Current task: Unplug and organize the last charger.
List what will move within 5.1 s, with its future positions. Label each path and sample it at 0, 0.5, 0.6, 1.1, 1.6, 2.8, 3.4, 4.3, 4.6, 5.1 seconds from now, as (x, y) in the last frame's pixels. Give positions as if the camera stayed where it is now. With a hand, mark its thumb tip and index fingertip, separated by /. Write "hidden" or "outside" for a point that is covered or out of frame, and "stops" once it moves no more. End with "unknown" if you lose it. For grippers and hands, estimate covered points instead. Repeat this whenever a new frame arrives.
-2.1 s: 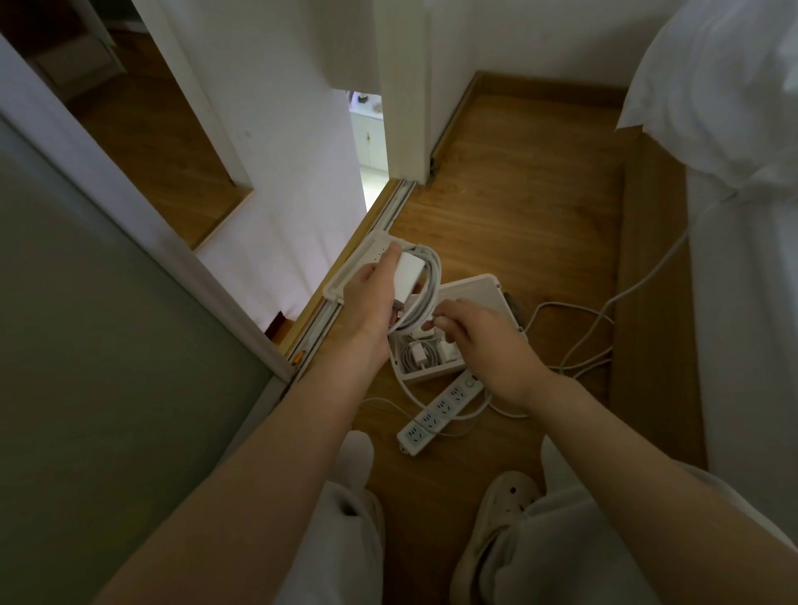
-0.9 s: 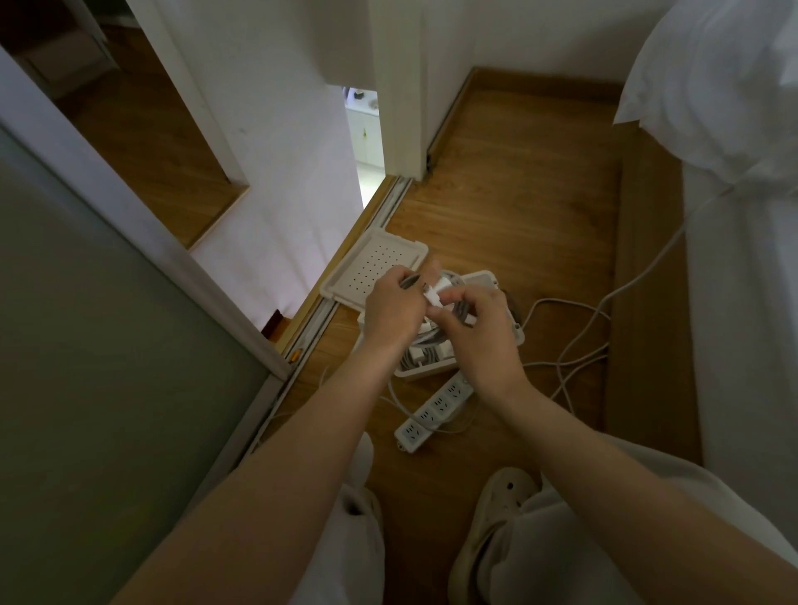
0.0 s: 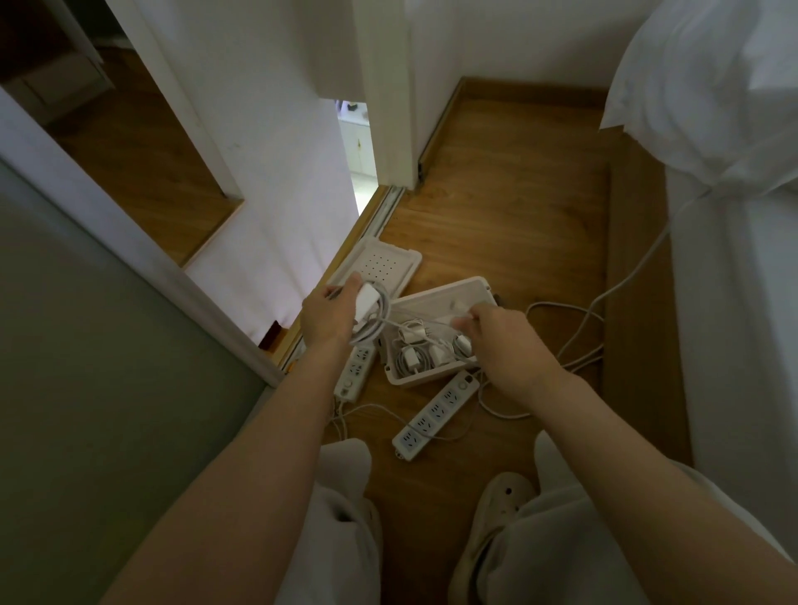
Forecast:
small white charger with coiled cable: (367, 306) (344, 286) (363, 281) (404, 301) (395, 290) (427, 299) (410, 310) (405, 302) (399, 296) (381, 278)
left hand: (357, 271)/(354, 290) (343, 268)/(361, 279) (368, 262)/(387, 274) (407, 265)/(411, 283) (393, 257)/(408, 276) (413, 261)/(413, 284) (403, 273)/(396, 297) (398, 264)/(394, 288) (386, 261)/(387, 286) (369, 251)/(381, 274)
right hand: (460, 320)/(463, 331) (421, 357)/(430, 387) (424, 352)/(435, 380) (439, 307)/(444, 338) (424, 313)/(405, 307) (418, 313)/(426, 306) (450, 287)/(444, 290) (424, 338)/(423, 346) (431, 338)/(432, 351) (476, 296)/(472, 295)

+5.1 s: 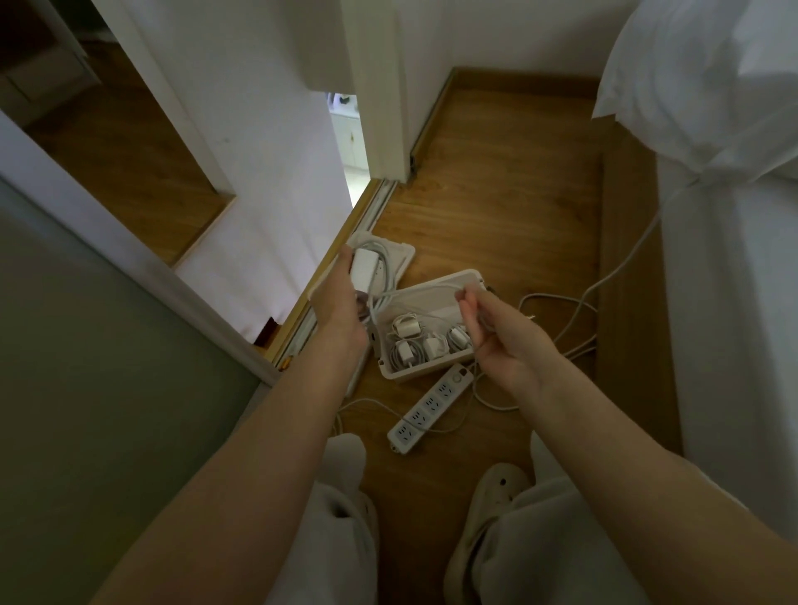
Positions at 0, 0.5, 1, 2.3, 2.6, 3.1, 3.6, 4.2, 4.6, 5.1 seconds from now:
small white charger with coiled cable: (368, 272) (411, 283) (403, 282) (417, 292) (423, 290) (400, 274) (407, 281) (423, 286) (426, 285) (433, 288)
left hand: (356, 245)/(369, 267) (407, 247)/(417, 270) (397, 243)/(405, 266) (401, 262)/(412, 281) (410, 253)/(413, 279) (392, 239)/(402, 264) (398, 238)/(412, 264) (414, 255)/(431, 283) (413, 247)/(425, 278) (419, 251)/(423, 282)
right hand: (464, 288)/(460, 287) (465, 321)/(452, 311) (447, 305)/(429, 312) (402, 309)/(412, 298) (423, 302)/(427, 303) (483, 263)/(473, 263) (435, 296)/(422, 296) (447, 299)/(448, 289) (421, 304)/(446, 282) (429, 315)/(425, 304)

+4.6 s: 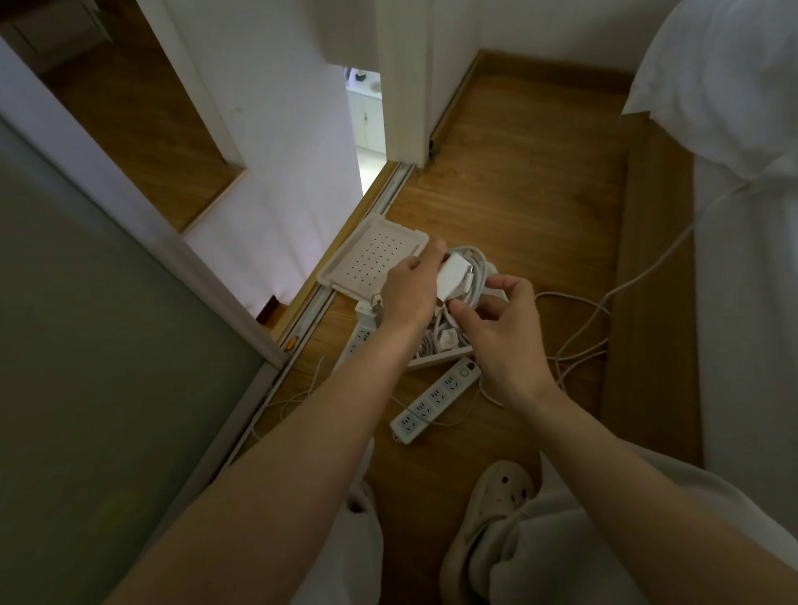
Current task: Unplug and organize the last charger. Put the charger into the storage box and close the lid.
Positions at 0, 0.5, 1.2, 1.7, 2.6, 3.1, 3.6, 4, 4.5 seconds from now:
small white charger with coiled cable: (455, 277) (462, 280) (456, 284) (451, 294) (446, 270) (470, 300) (443, 298) (461, 295) (449, 305)
left hand: (444, 236)/(452, 269) (449, 240)/(451, 273) (447, 255)/(455, 285) (439, 254)/(430, 274) (429, 228)/(431, 252) (456, 292)/(451, 299) (415, 317)/(410, 312) (392, 344)/(384, 323) (394, 342)/(383, 325)
right hand: (451, 297)/(479, 276) (457, 309)/(454, 297) (458, 288)/(465, 272) (449, 302)/(456, 293) (484, 271)/(468, 272) (503, 289)/(485, 299) (432, 294)/(443, 298) (453, 292)/(471, 293) (453, 296)/(461, 291)

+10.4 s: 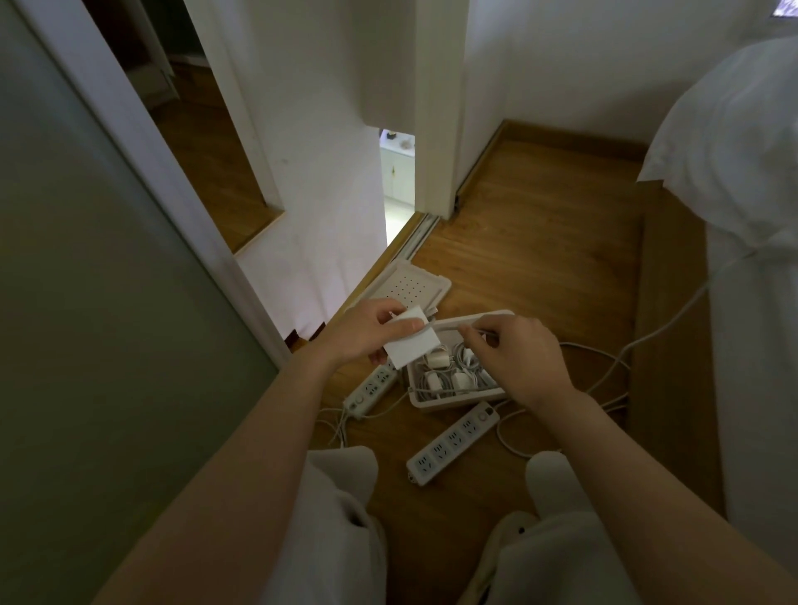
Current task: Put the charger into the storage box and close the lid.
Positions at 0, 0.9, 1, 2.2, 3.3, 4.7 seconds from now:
large square white charger with cable: (409, 337) (425, 285) (422, 279) (399, 357) (411, 290) (410, 288)
left hand: (422, 319)/(418, 319) (410, 263)/(436, 277) (408, 262)/(434, 273) (414, 337)/(399, 342) (407, 273)/(430, 291) (385, 269)/(399, 294)
right hand: (461, 321)/(467, 347) (410, 366)/(401, 376) (419, 369)/(413, 382) (446, 350)/(454, 375) (467, 360)/(466, 380) (417, 365)/(412, 370)

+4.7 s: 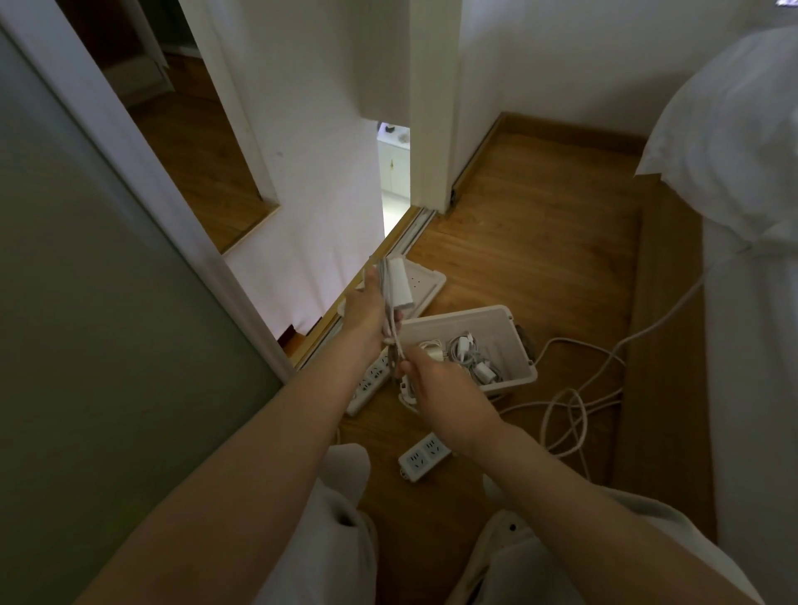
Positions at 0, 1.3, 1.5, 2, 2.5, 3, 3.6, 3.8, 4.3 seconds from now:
large square white charger with cable: (397, 283) (389, 333) (385, 318) (400, 275) (416, 308) (399, 351) (399, 296) (394, 276) (417, 298)
left hand: (371, 264)/(387, 289) (397, 306)/(379, 317) (384, 290)/(367, 300) (377, 258)/(405, 274) (409, 274)/(433, 297) (418, 320)/(402, 335) (385, 266)/(376, 281) (369, 255)/(394, 277) (405, 264)/(432, 286)
right hand: (403, 362)/(398, 367) (455, 318)/(454, 330) (449, 315)/(438, 326) (409, 353)/(389, 336) (444, 349)/(445, 374) (448, 336)/(453, 343) (419, 353)/(400, 314) (414, 382)/(376, 331) (445, 358)/(426, 342)

